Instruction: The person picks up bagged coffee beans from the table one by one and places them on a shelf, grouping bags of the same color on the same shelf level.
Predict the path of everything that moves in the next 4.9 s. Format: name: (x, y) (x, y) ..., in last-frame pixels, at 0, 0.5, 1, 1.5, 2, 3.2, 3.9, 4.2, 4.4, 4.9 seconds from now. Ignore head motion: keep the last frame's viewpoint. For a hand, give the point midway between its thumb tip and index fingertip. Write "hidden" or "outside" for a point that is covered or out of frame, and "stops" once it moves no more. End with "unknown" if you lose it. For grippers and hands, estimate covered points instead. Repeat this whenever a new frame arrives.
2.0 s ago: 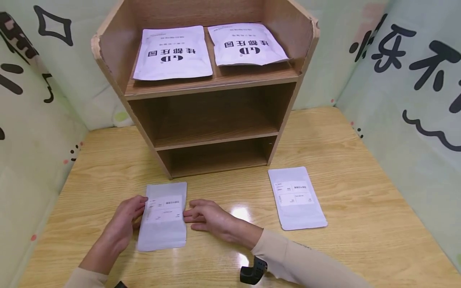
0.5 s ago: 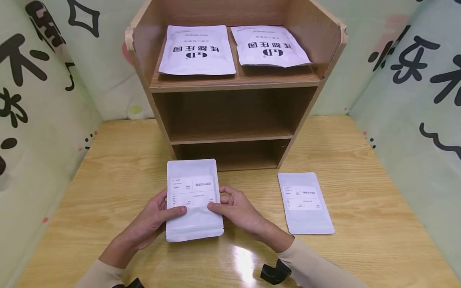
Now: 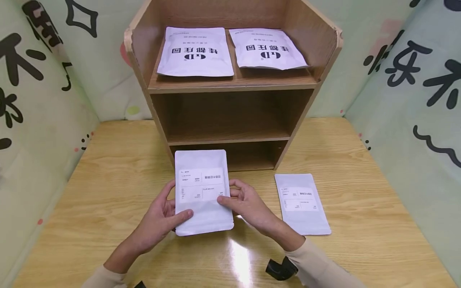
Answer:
small white coffee bag with label: (203, 192) (198, 189) (195, 187) (193, 187) (194, 187) (196, 176) (197, 159) (195, 153) (193, 147) (193, 145)
left hand: (197, 194) (190, 190) (187, 188) (184, 188) (185, 188) (187, 179) (188, 161) (185, 154) (185, 149) (195, 161)
right hand: (225, 192) (252, 174) (287, 155) (306, 143) (302, 125) (291, 126) stops

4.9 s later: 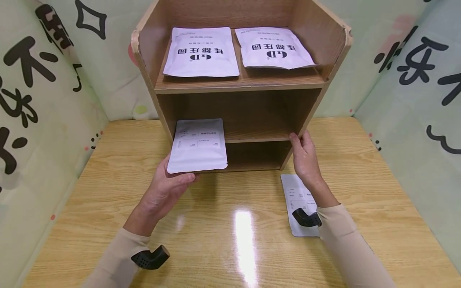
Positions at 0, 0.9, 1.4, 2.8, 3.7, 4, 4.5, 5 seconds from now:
small white coffee bag with label: (199, 145) (199, 139) (202, 132) (205, 121) (205, 122) (205, 122) (206, 117) (204, 112)
left hand: (200, 161) (202, 159) (202, 153) (211, 150) (232, 152) (233, 150) (233, 143) (233, 138)

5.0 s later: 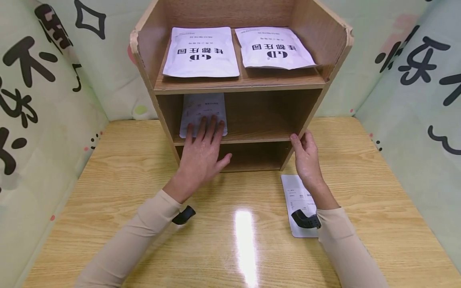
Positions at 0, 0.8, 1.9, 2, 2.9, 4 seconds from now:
left hand: (233, 139) (235, 137) (250, 152) (256, 155) (280, 190) (286, 198)
right hand: (299, 129) (298, 130) (307, 143) (307, 146) (332, 172) (324, 193)

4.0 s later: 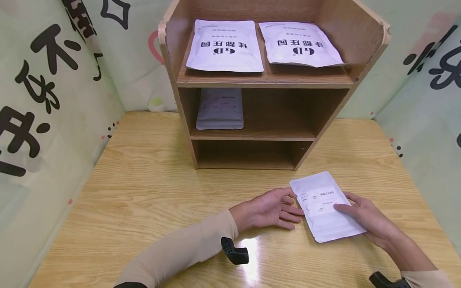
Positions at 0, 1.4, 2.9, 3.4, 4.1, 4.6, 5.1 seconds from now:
small white coffee bag with label: (327, 206) (321, 205) (316, 206) (315, 205) (311, 203) (306, 207) (304, 211)
left hand: (300, 200) (304, 191) (265, 162) (256, 157) (233, 151) (199, 136) (190, 119)
right hand: (339, 197) (336, 197) (333, 203) (333, 203) (328, 199) (323, 203) (322, 204)

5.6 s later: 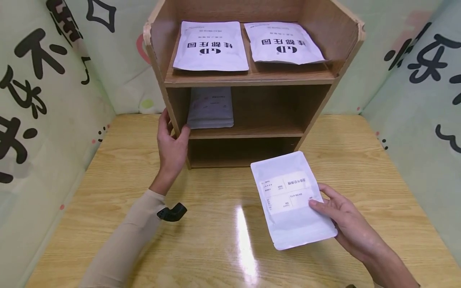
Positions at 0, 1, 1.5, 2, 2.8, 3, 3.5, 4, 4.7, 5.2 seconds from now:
small white coffee bag with label: (292, 200) (276, 136) (275, 130) (273, 130) (271, 118) (271, 118) (272, 118) (271, 113) (268, 107) (268, 106)
right hand: (311, 194) (294, 132) (294, 130) (289, 136) (287, 139) (284, 143) (263, 149) (260, 144) (257, 135) (257, 130)

